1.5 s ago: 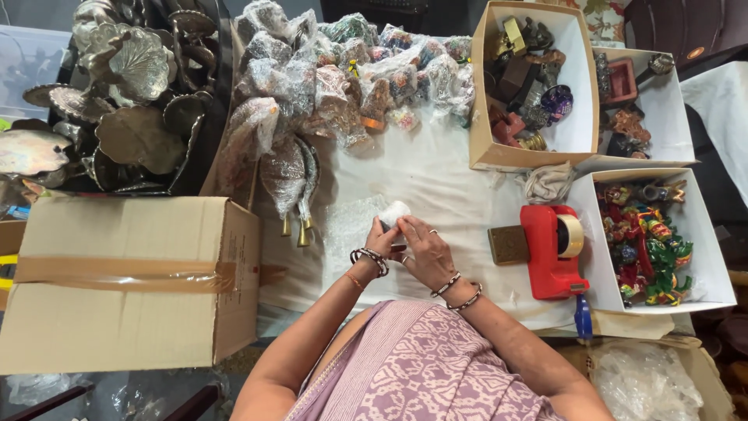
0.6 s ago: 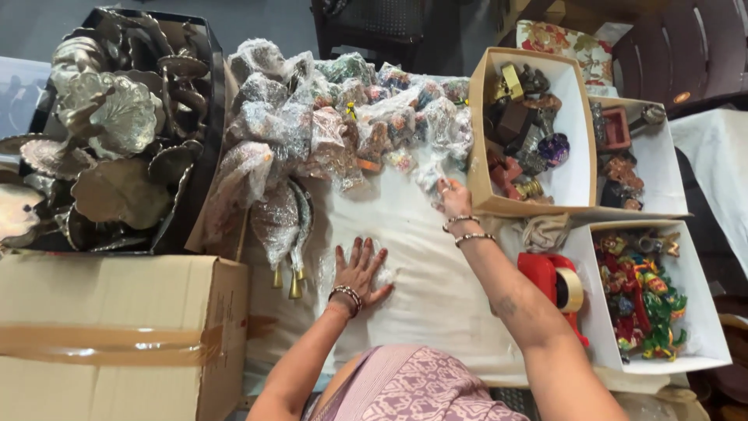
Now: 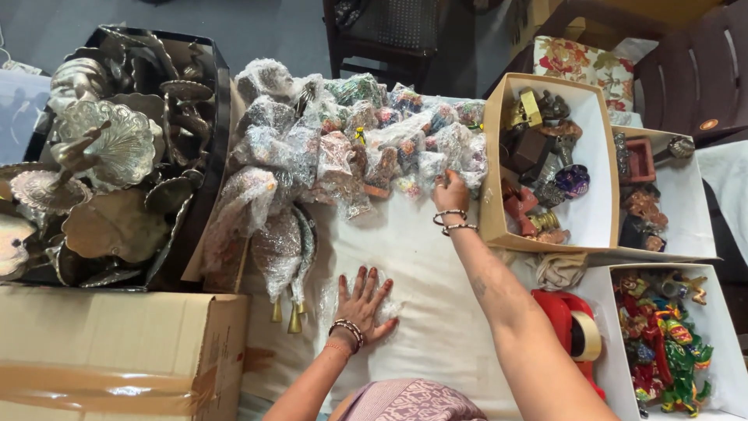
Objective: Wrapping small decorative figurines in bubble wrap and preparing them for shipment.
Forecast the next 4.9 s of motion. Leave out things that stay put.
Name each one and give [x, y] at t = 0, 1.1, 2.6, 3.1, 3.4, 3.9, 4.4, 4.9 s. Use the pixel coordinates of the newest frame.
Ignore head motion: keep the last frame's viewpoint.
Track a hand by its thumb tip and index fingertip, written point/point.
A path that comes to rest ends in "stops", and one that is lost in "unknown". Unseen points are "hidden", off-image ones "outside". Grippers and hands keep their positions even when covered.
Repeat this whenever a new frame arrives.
clear bubble wrap sheet: [368, 304] [368, 304] [409, 327] [433, 325] [424, 331] [420, 316] [409, 295] [411, 299]
left hand: [395, 320]/[388, 278] [390, 307]/[390, 278] [386, 346]/[386, 337] [421, 355]/[416, 343] [419, 344]/[417, 336] [386, 314]/[389, 299] [359, 297]/[354, 281] [375, 306]/[377, 288]
right hand: [439, 176]/[446, 170] [458, 379]/[453, 354] [430, 359]/[430, 331] [436, 337]/[434, 337] [437, 335]/[436, 335] [452, 331]/[453, 323] [465, 319]/[462, 324] [446, 328]/[446, 317]

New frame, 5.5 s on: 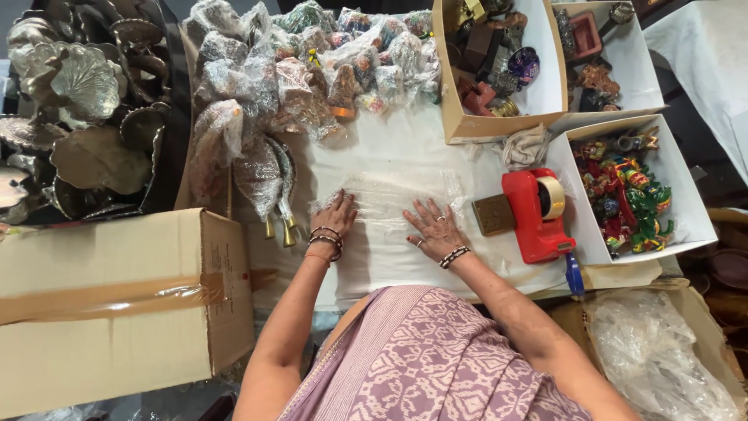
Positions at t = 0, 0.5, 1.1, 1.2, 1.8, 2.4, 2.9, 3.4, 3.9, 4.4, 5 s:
clear bubble wrap sheet: [395, 196] [408, 215] [409, 214] [407, 211] [415, 214] [420, 206] [412, 213] [420, 216] [414, 213] [399, 201] [398, 202]
left hand: [356, 213]/[351, 193] [396, 251]/[401, 239] [340, 226]/[329, 200] [336, 226]/[338, 195] [365, 212]/[359, 222] [364, 213]/[361, 223] [362, 218]/[359, 210] [372, 213]/[364, 204] [371, 218]/[368, 202] [329, 209]/[318, 193] [384, 235]/[370, 195]
right hand: [407, 238]/[405, 211] [401, 233]/[397, 208] [401, 235]/[397, 210] [402, 231]/[398, 207] [389, 195]/[389, 191] [398, 187]/[398, 163] [385, 196]/[382, 188] [379, 208]/[378, 202] [397, 184]/[400, 182] [401, 204]/[400, 196] [416, 234]/[421, 203]

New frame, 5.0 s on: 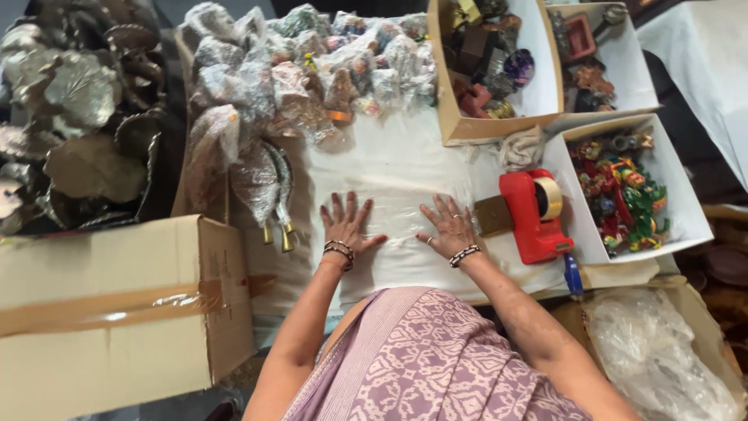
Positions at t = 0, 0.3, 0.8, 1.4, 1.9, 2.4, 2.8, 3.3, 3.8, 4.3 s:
green painted elephant figurine: hidden hidden hidden hidden [654, 190] [661, 190] [644, 185] [686, 168] [473, 216] [448, 242]
left hand: [385, 239]/[370, 200] [385, 241]/[368, 200] [381, 235]/[369, 201] [384, 230]/[374, 204] [386, 230]/[377, 203] [386, 229]/[376, 202] [385, 230]/[374, 202] [384, 230]/[374, 203] [386, 228]/[376, 200] [373, 226]/[371, 209]
right hand: [418, 237]/[422, 206] [421, 235]/[424, 205] [550, 184]/[549, 174] [574, 170]/[602, 159] [637, 200]/[651, 202] [673, 180]/[669, 176] [631, 188]/[654, 177] [711, 164]/[707, 157] [466, 204]/[460, 195] [443, 234]/[438, 227]

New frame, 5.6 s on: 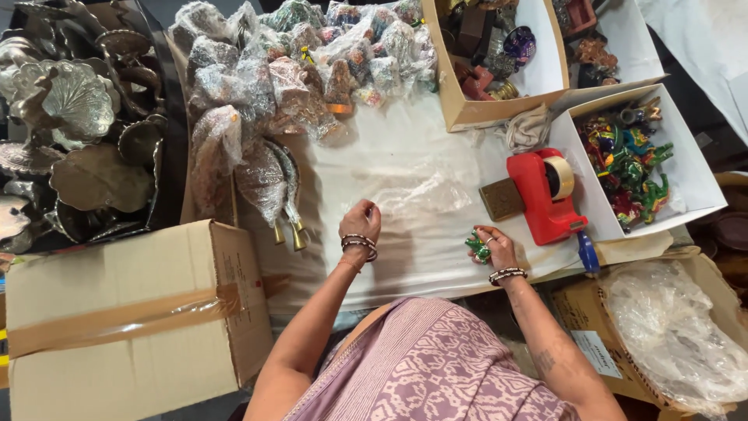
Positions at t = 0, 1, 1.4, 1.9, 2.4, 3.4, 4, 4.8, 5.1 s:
clear bubble wrap sheet: [418, 195] [412, 208] [412, 208] [412, 208] [412, 208] [412, 208] [404, 195] [404, 202] [396, 182]
green painted elephant figurine: [479, 246] [423, 217] [418, 204] [401, 202] [399, 196] [401, 202] [479, 235] [427, 226] [437, 211]
left hand: [378, 209]/[376, 209] [402, 256]/[383, 213] [403, 261]/[383, 212] [383, 198]/[376, 176] [350, 74]/[338, 70] [393, 251]/[386, 212] [402, 237]/[400, 234] [389, 169]/[385, 144] [381, 161]/[367, 130]
right hand: [480, 231]/[475, 229] [414, 222]/[422, 207] [410, 213]/[419, 194] [400, 218]/[407, 185] [402, 219]/[404, 184] [398, 221]/[403, 191] [470, 238]/[485, 222] [427, 235]/[429, 214] [435, 223]/[438, 200]

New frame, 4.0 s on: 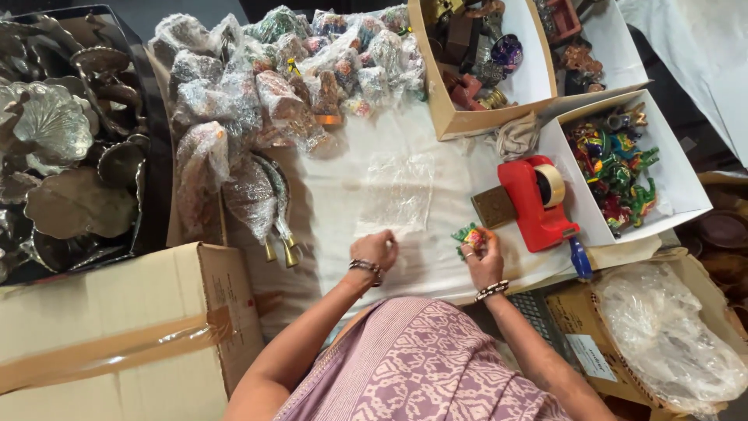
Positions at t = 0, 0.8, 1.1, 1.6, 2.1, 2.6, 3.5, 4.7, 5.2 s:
clear bubble wrap sheet: [395, 201] [394, 210] [385, 191] [385, 191] [385, 191] [385, 191] [385, 191] [388, 191] [389, 176]
green painted elephant figurine: [471, 240] [419, 233] [428, 218] [398, 228] [439, 218] [395, 226] [399, 228] [390, 228] [398, 221]
left hand: [394, 245]/[391, 242] [378, 176]/[374, 152] [369, 170]/[354, 139] [387, 246]/[371, 201] [390, 254]/[381, 218] [400, 285]/[397, 249] [405, 284]/[403, 248] [393, 267]/[395, 261] [370, 206]/[369, 200]
right hand: [462, 243]/[477, 227] [419, 243]/[420, 221] [426, 231]/[428, 207] [403, 236]/[397, 214] [439, 220]/[445, 204] [401, 219]/[400, 200] [406, 239]/[396, 213] [409, 259]/[402, 229] [409, 215]/[411, 209]

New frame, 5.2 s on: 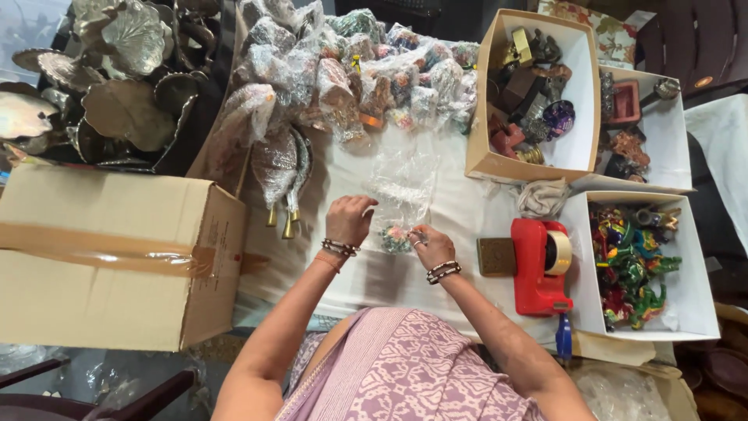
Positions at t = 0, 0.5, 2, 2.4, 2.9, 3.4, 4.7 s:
clear bubble wrap sheet: [403, 193] [406, 187] [382, 194] [380, 199] [386, 211] [393, 214] [400, 226]
green painted elephant figurine: [396, 239] [405, 234] [403, 222] [398, 231] [396, 236] [395, 227] [401, 227]
left hand: [375, 213]/[376, 207] [392, 246]/[404, 223] [398, 224]/[400, 202] [395, 237]/[389, 225] [388, 244]/[389, 227] [388, 222]/[381, 227] [389, 218]/[384, 213]
right hand: [409, 236]/[413, 232] [417, 231]/[424, 219] [404, 216]/[407, 216] [399, 239]/[400, 218] [401, 245]/[400, 223] [400, 220]/[404, 217] [401, 218]/[409, 219]

